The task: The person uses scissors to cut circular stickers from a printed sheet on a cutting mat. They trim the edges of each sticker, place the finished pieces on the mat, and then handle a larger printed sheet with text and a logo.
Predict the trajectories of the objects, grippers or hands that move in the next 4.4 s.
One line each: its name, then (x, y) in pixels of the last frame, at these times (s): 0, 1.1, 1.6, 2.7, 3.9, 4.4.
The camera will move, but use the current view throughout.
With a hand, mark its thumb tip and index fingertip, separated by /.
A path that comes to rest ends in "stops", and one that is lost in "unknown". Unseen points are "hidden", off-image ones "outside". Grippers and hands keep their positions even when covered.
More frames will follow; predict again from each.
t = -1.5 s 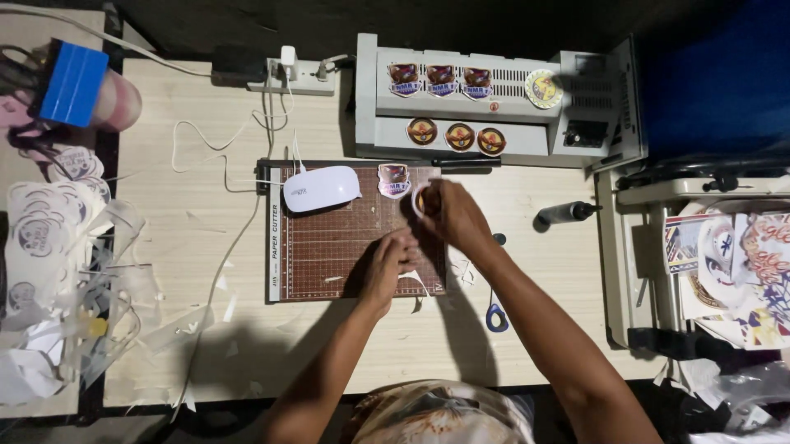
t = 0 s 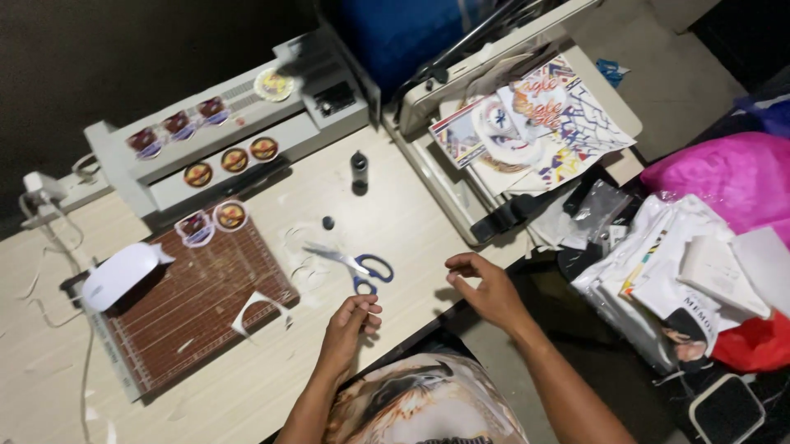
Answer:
white sheet with mirrored lettering: hidden hidden hidden hidden (523, 111) (519, 202)
colorful patterned print with round emblem: (479, 131) (479, 131) (511, 157) (513, 158) (504, 159) (478, 170)
left hand: (364, 304)/(376, 301) (472, 195)/(467, 185) (473, 177)/(465, 158) (472, 176)/(462, 162) (472, 217)/(467, 196) (470, 213)/(464, 195)
right hand: (449, 276)/(450, 262) (496, 198)/(515, 182) (495, 203)/(505, 193) (530, 183)/(528, 175) (502, 188)/(503, 170) (473, 140)/(466, 132)

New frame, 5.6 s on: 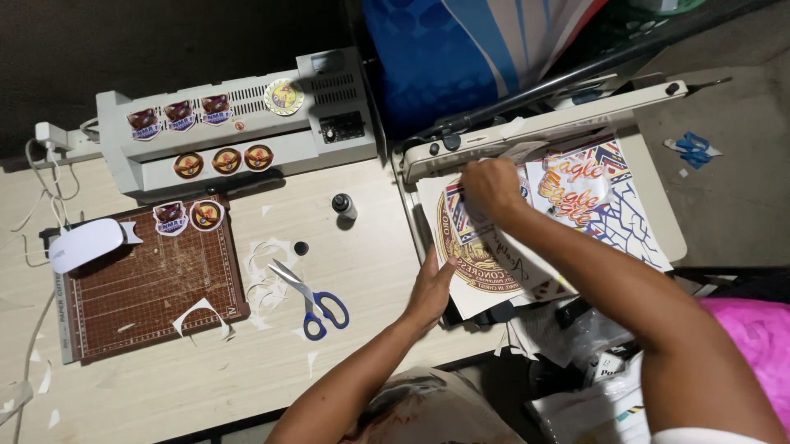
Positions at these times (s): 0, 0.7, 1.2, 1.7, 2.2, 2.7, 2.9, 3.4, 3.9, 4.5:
sheet with large round gold seal: (472, 244) (427, 255) (360, 321) (307, 315) (310, 329) (333, 316) (330, 316) (330, 316) (330, 316) (321, 311)
white sheet with mirrored lettering: (518, 247) (503, 175) (397, 237) (302, 363) (318, 348) (339, 330) (337, 326) (293, 338) (293, 340) (280, 334)
stack of white sheets with mirrored lettering: hidden (496, 196) (341, 296) (243, 359) (279, 335) (303, 322) (304, 318) (248, 336) (262, 336) (271, 338)
colorful patterned print with round emblem: (481, 203) (512, 206) stops
left hand: (455, 256)/(452, 235) (401, 280)/(403, 261) (345, 337)/(352, 307) (282, 363)/(296, 353) (290, 341)/(308, 327) (321, 328)/(328, 315) (315, 318)/(324, 321) (274, 350)/(278, 334) (290, 359)/(297, 341) (275, 372)/(281, 360)
right hand: (474, 186)/(489, 189) (534, 170)/(532, 167) (445, 273)/(428, 252) (264, 424)/(235, 400) (389, 331)/(403, 310) (404, 309)/(412, 310) (407, 307)/(410, 304) (385, 311)/(391, 305) (332, 390)/(333, 345) (350, 363)/(335, 327)

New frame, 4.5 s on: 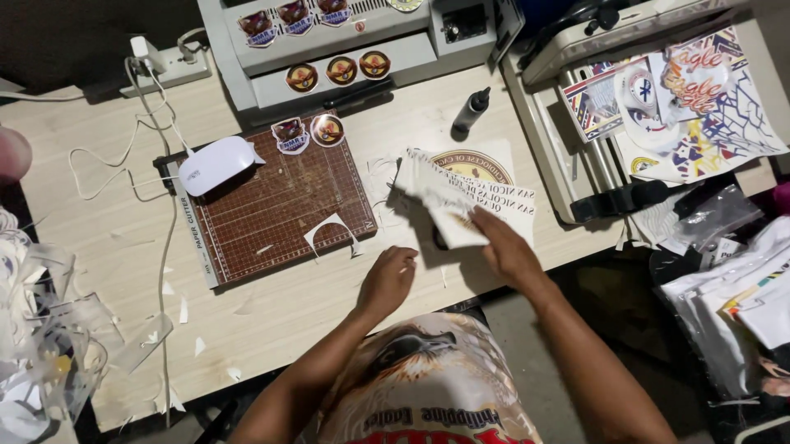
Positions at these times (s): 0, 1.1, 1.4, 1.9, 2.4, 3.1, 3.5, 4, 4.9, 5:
blue-handled scissors: hidden hidden (427, 245) (406, 250) (471, 233) (466, 280) (477, 258) (501, 265) (493, 262) (494, 257)
sheet with large round gold seal: (467, 197) (477, 176) (475, 179) (469, 192) stops
white sheet with mirrored lettering: (459, 207) (481, 195) (481, 200) (470, 206) stops
stack of white sheets with mirrored lettering: (475, 200) (485, 185) (482, 189) (471, 204) stops
left hand: (413, 265)/(413, 256) (434, 251)/(437, 246) (425, 288)/(425, 280) (404, 301)/(400, 291) (438, 264)/(440, 264) (428, 146)/(420, 131) (429, 198)/(420, 176) (425, 201)/(418, 177) (429, 183)/(427, 186) (429, 182)/(428, 181)
right hand: (486, 250)/(472, 216) (489, 239)/(475, 211) (488, 242)/(475, 215) (457, 262)/(452, 229) (486, 230)/(453, 227) (462, 286)/(453, 281) (467, 271)/(462, 260) (495, 280)/(505, 259) (517, 270)/(498, 268) (520, 276)/(501, 262)

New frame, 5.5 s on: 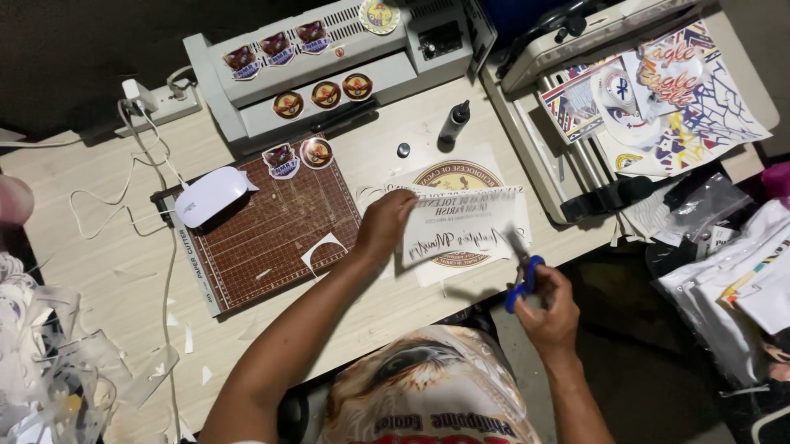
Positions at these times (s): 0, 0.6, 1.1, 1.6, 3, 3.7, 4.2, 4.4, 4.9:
blue-handled scissors: (523, 265) (511, 231) (505, 178) (510, 166) (497, 115) (451, 125) (396, 265) (397, 266) (402, 259)
white sheet with mirrored lettering: (459, 224) (409, 238) (419, 202) (402, 184) (380, 205) (271, 162) (177, 165) (186, 168) (216, 165)
left hand: (411, 201)/(420, 205) (326, 267)/(333, 261) (303, 281)/(355, 263) (353, 267)/(350, 230) (380, 287)/(395, 273) (337, 260)/(336, 250) (304, 231)/(300, 212) (311, 232)/(314, 211) (321, 232)/(327, 216)
right hand: (513, 294)/(538, 268) (483, 248)/(489, 244) (460, 196)/(461, 177) (462, 190)/(454, 162) (449, 143)/(454, 115) (424, 182)/(429, 172) (387, 315)/(392, 297) (386, 310)/(390, 296) (389, 303)/(393, 288)

